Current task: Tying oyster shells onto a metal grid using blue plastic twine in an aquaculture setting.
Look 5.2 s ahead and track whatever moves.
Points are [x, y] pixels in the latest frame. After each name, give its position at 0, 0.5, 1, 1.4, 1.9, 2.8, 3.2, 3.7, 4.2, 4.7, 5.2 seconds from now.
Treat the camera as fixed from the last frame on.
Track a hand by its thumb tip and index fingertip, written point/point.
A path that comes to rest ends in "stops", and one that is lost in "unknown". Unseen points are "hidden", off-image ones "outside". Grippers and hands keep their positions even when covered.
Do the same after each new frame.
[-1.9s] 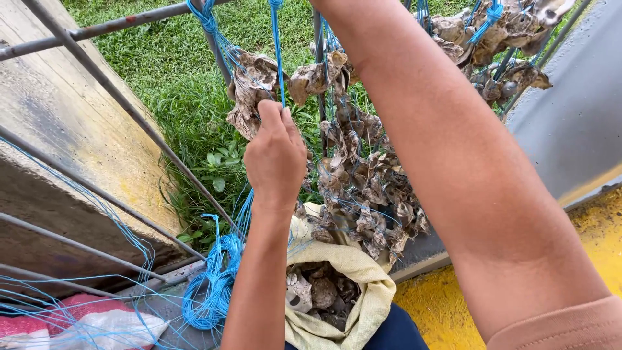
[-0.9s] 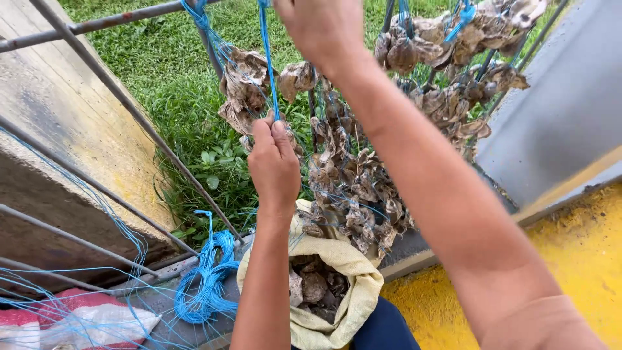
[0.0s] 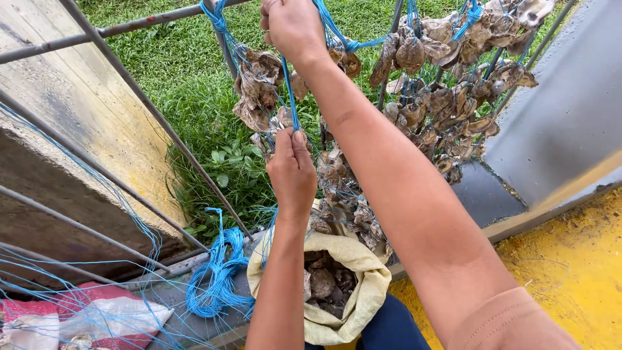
bundle of long blue twine strands: [294, 112] [311, 172] [367, 189] [403, 188] [439, 121] [344, 151] [330, 124] [400, 62] [426, 21] [409, 45] [421, 65]
single blue twine strand: hidden hidden hidden hidden hidden hidden hidden [247, 105] [225, 130] [224, 179] [220, 174]
left hand: [298, 134]/[300, 136] [323, 211]/[322, 205] [321, 328]/[317, 318] [329, 333]/[322, 317] [326, 324]/[324, 317] [294, 106]/[302, 107] [302, 117]/[307, 115] [246, 137]/[257, 136] [219, 151]/[229, 150] [225, 220]/[233, 215] [231, 265]/[240, 262]
right hand: outside/[264, 15] [302, 102]/[297, 83] [380, 214]/[367, 224] [432, 222]/[421, 226] [470, 156]/[466, 155] [371, 149]/[362, 145] [331, 136]/[329, 150] [415, 74]/[406, 82] [457, 22]/[461, 21] [428, 80]/[427, 85] [430, 122]/[439, 101]

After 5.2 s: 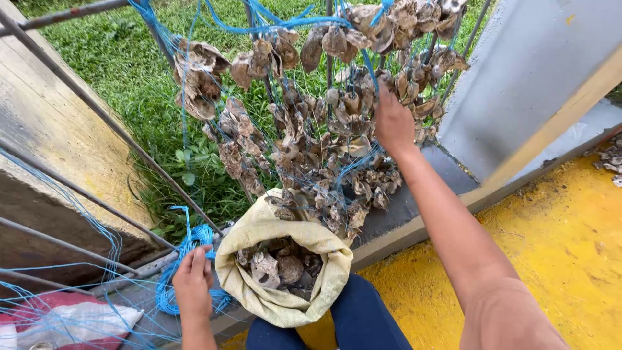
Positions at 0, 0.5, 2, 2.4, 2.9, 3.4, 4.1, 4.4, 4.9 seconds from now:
bundle of long blue twine strands: [364, 53] [400, 96] stops
single blue twine strand: [186, 165] [255, 198] [276, 171] [277, 148] [278, 145] [275, 146] [275, 148] [276, 146] [285, 145]
small pale oyster shell: hidden hidden hidden hidden [291, 250] [302, 265] [291, 270] [288, 265] hidden
left hand: [201, 252]/[211, 249] [290, 304]/[298, 302] [298, 316]/[296, 318] [295, 253]/[296, 249] [282, 255]/[284, 245] [297, 272]/[298, 261] [281, 272]/[289, 268] [288, 269]/[280, 257] [288, 251]/[282, 238]
right hand: [378, 105]/[384, 86] [379, 194]/[398, 170] [310, 322]/[300, 304] [324, 297]/[326, 296] [328, 288]/[328, 292] [307, 270]/[306, 271] [310, 262]/[315, 260] [326, 258]/[330, 255] [333, 257]/[337, 254]

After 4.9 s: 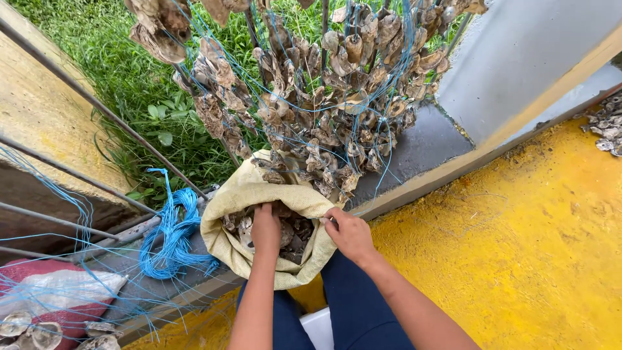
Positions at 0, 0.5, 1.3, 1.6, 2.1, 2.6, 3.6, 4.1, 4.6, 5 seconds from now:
single blue twine strand: [270, 95] [274, 96] [272, 98] [269, 98] [267, 104] [260, 110] [265, 113] [269, 120] [272, 125] [272, 131]
cream sack of oyster shells: [271, 226] [271, 226] [271, 226] [271, 226] [271, 226] [271, 223] [277, 217] [258, 185] [264, 214] [260, 209]
left hand: [276, 213]/[270, 200] [304, 224]/[303, 214] [288, 232]/[289, 226] [293, 224]/[291, 217] [277, 195]/[276, 186] [259, 188]/[258, 178] [303, 238]/[299, 236] [242, 158]/[240, 155] [279, 210]/[277, 205] [296, 226]/[294, 216]
right hand: [325, 221]/[329, 217] [324, 220]/[327, 216] [317, 226]/[320, 224] [317, 227]/[320, 224] [318, 227]/[321, 224] [311, 219]/[310, 210] [328, 216]/[332, 205] [303, 191]/[308, 175] [316, 229]/[324, 216] [317, 210]/[315, 193]

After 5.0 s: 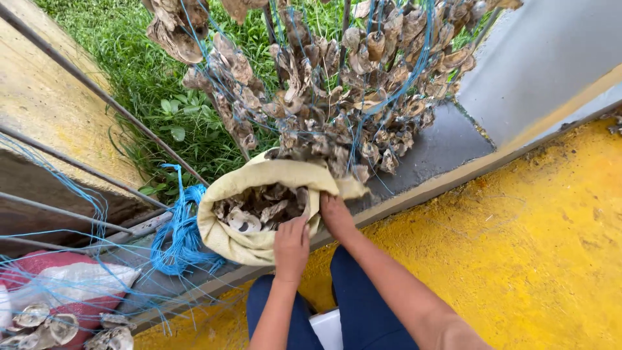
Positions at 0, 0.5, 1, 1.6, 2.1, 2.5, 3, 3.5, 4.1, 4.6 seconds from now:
single blue twine strand: [282, 128] [280, 122] [283, 126] [282, 127] [279, 123] [277, 121] [279, 127] [279, 131] [265, 136] [263, 139]
cream sack of oyster shells: [267, 207] [272, 210] [277, 215] stops
left hand: [305, 227]/[303, 217] [312, 248]/[314, 233] [290, 239]/[287, 222] [258, 222]/[240, 201] [295, 241]/[290, 232] [272, 233]/[274, 230] [245, 201]/[245, 199] [256, 211]/[248, 204] [308, 224]/[299, 213] [299, 219]/[293, 215]
right hand: [325, 209]/[324, 192] [334, 213]/[328, 194] [338, 233]/[335, 222] [332, 241]/[331, 235] [330, 242]/[329, 237] [331, 242]/[330, 237] [314, 264]/[319, 260] [325, 248]/[321, 243] [326, 244]/[331, 236] [322, 247]/[324, 233]

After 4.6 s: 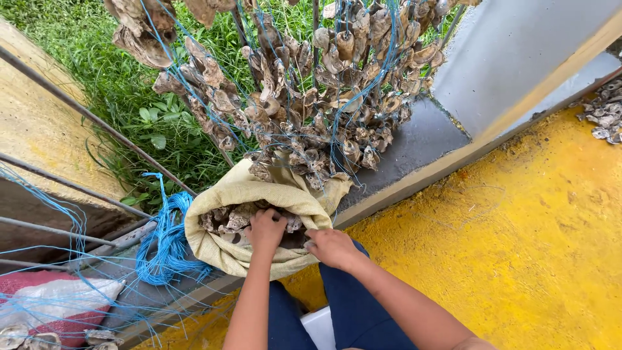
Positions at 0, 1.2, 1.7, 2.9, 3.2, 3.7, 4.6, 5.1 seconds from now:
single blue twine strand: [243, 144] [254, 143] [255, 140] [254, 147] [258, 148] [260, 146] [254, 155] [264, 150]
cream sack of oyster shells: [259, 222] [262, 249] stops
ridged white and brown oyster shell: hidden [283, 230] [261, 233] [270, 228] [270, 232] [272, 233] [281, 239] [280, 234]
left hand: [284, 221]/[278, 217] [276, 231]/[279, 221] [257, 235]/[254, 225] [256, 230]/[254, 213] [256, 231]/[255, 215] [259, 232]/[258, 217] [276, 241]/[264, 218] [269, 230]/[271, 222]
right hand: [308, 247]/[309, 233] [291, 228]/[292, 235] [300, 228]/[297, 222] [298, 232]/[300, 224] [295, 238]/[295, 231] [293, 237]/[295, 232] [291, 230]/[292, 223] [282, 242]/[283, 232]

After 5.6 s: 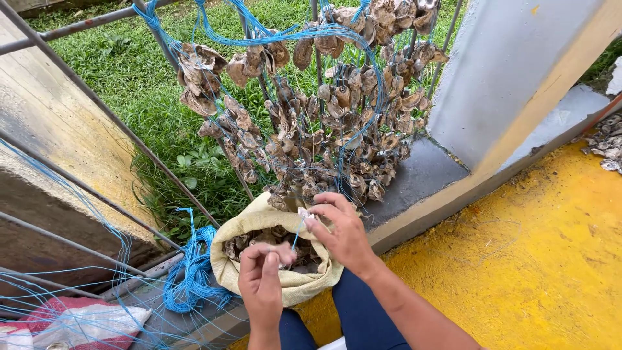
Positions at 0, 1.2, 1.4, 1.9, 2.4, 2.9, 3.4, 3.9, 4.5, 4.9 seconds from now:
single blue twine strand: [295, 240] [277, 215] [278, 213] [238, 160] [202, 121] [151, 33] [164, 21] [175, 11] [199, 11] [61, 27]
ridged white and brown oyster shell: [306, 218] [263, 169] [257, 128] [227, 60] [215, 65] [224, 67] [229, 60] [212, 56] [219, 45] [224, 47]
left hand: [269, 256]/[271, 250] [310, 324]/[306, 331] [303, 330]/[299, 336] [292, 299]/[287, 288] [219, 93]/[203, 73] [184, 52]/[194, 56] [181, 9]/[187, 15] [198, 0]/[202, 1] [201, 1]/[203, 7] [204, 3]/[205, 6]
right hand: [310, 223]/[312, 211] [271, 168]/[266, 159] [261, 121]/[260, 122] [216, 36]/[224, 49] [202, 41]/[215, 53] [205, 36]/[212, 52] [195, 24]/[208, 26] [201, 24]/[208, 24] outside outside

